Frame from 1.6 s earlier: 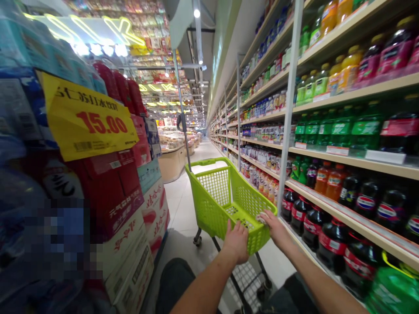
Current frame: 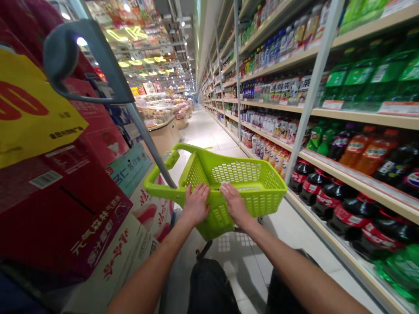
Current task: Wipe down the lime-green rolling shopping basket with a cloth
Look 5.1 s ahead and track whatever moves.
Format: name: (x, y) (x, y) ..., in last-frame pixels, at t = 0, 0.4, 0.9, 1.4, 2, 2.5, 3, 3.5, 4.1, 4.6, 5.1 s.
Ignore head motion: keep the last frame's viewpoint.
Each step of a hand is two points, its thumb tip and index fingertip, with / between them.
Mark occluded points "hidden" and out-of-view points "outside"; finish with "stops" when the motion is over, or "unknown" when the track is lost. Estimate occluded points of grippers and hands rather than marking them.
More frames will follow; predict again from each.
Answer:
lime-green rolling shopping basket: (223, 190) (218, 187) (228, 191) (222, 192) (222, 193) (219, 191) (227, 197) (227, 206) (223, 221) (233, 245) (241, 242)
small white cloth: (224, 186) (238, 186) (216, 192) (209, 192) (208, 192) (236, 189) (248, 193) (261, 196) (240, 211) (246, 224) (282, 221)
left hand: (208, 204)/(211, 188) (207, 203)/(209, 189) (170, 204)/(165, 186) (169, 207)/(167, 186) (194, 211)/(197, 190) (219, 212)/(221, 193) (223, 217)/(220, 194) (229, 236)/(223, 206) (224, 251)/(217, 215) (225, 267)/(220, 229) (228, 266)/(225, 228)
right hand: (234, 197)/(224, 188) (244, 198)/(234, 187) (221, 194)/(213, 186) (209, 195)/(201, 189) (216, 199)/(208, 192) (249, 200)/(237, 193) (255, 199)/(245, 193) (271, 208)/(257, 201) (247, 213)/(235, 208) (256, 229)/(241, 217) (285, 232)/(272, 218)

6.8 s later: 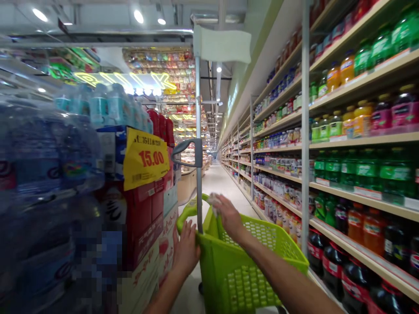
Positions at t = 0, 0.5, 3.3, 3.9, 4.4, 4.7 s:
lime-green rolling shopping basket: (242, 257) (235, 258) hidden (236, 248) stops
small white cloth: (213, 201) (191, 207) (223, 242) (251, 273) (272, 283) (279, 273)
left hand: (193, 246)/(195, 225) (184, 254)/(191, 227) unknown
right hand: (221, 210)/(211, 206) (197, 215)/(191, 212) (225, 264)/(219, 253) (254, 285)/(245, 277) (276, 291)/(265, 281) (284, 287)/(273, 276)

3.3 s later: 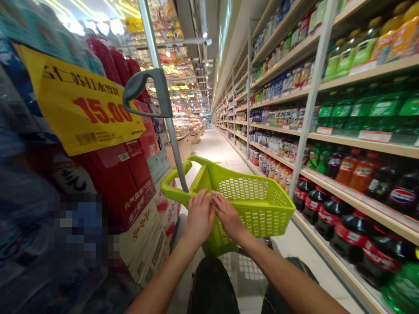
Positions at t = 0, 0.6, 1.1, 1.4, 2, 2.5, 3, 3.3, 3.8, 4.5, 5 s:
small white cloth: (213, 199) (241, 221) (261, 226) (268, 217) (286, 217) (286, 206) (265, 218) (253, 206) (243, 218) (203, 205) (186, 205)
right hand: (216, 217)/(210, 209) (244, 230)/(235, 224) (263, 231)/(255, 224) (271, 228)/(262, 220) (294, 229)/(283, 220) (297, 224)/(286, 211) (273, 226)/(260, 217) (265, 220)/(252, 211) (248, 223)/(236, 216) (213, 217)/(202, 210) (189, 216)/(181, 212)

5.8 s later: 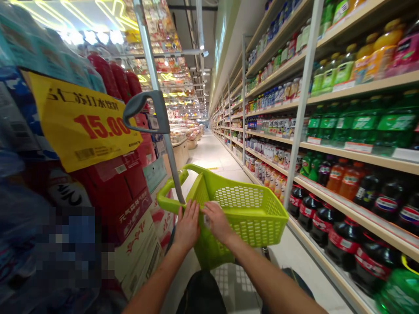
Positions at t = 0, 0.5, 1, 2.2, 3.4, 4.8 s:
lime-green rolling shopping basket: (224, 212) (223, 207) (225, 203) (229, 197) (226, 196) (231, 195)
small white cloth: (207, 216) (239, 211) (269, 210) (239, 201) (278, 199) (223, 197)
left hand: (195, 223)/(199, 205) (199, 217)/(200, 201) (206, 209)/(207, 197) (219, 206)/(220, 194) (217, 206)/(220, 194) (196, 204)/(198, 189)
right hand: (211, 218)/(204, 210) (239, 213)/(231, 203) (269, 214)/(259, 205) (248, 206)/(238, 198) (278, 206)/(269, 196) (227, 202)/(218, 194)

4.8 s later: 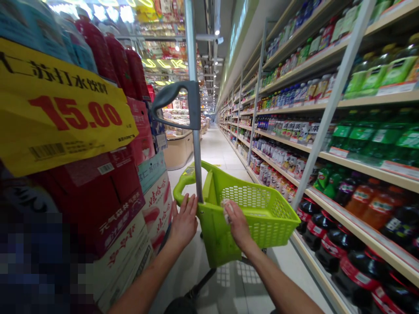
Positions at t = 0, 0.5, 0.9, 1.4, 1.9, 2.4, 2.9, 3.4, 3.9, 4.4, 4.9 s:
lime-green rolling shopping basket: (236, 211) (242, 208) (243, 207) (246, 202) (245, 204) (243, 201) (242, 201) (243, 200) (243, 202) (241, 201) (234, 195)
small white cloth: (226, 210) (234, 207) (212, 130) (216, 150) (223, 179) (232, 211) (233, 202) (244, 205) (252, 203) (233, 201) (244, 202)
left hand: (194, 217)/(197, 198) (202, 217)/(206, 198) (200, 208)/(202, 191) (207, 209)/(211, 192) (212, 208)/(217, 192) (213, 210)/(216, 192) (211, 209)/(215, 193) (210, 209)/(215, 194) (212, 207)/(215, 194) (215, 201)/(216, 195) (234, 205)/(228, 192)
right hand: (230, 217)/(221, 206) (236, 214)/(227, 200) (216, 149)/(204, 141) (222, 168)/(212, 161) (230, 185)/(219, 178) (239, 225)/(231, 214) (242, 207)/(235, 194) (247, 208)/(239, 196) (252, 206)/(243, 196) (237, 204)/(230, 192) (251, 208)/(246, 194)

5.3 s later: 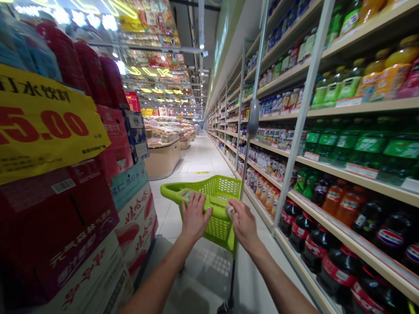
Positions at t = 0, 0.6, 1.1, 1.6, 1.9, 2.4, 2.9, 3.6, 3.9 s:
small white cloth: (230, 208) (236, 207) (225, 205) (222, 204) (226, 206) (210, 210) (197, 205) (217, 206) (201, 200)
left hand: (209, 207)/(205, 196) (205, 212)/(202, 199) (205, 219)/(204, 202) (223, 207)/(220, 191) (224, 210)/(227, 200) (200, 215)/(206, 204) (186, 212)/(194, 201) (210, 211)/(216, 201) (199, 206)/(204, 196)
right hand: (234, 212)/(226, 202) (240, 212)/(232, 200) (230, 210)/(222, 198) (225, 207)/(226, 188) (233, 218)/(232, 197) (233, 213)/(231, 203) (234, 218)/(230, 207) (235, 219)/(232, 206) (238, 219)/(233, 205)

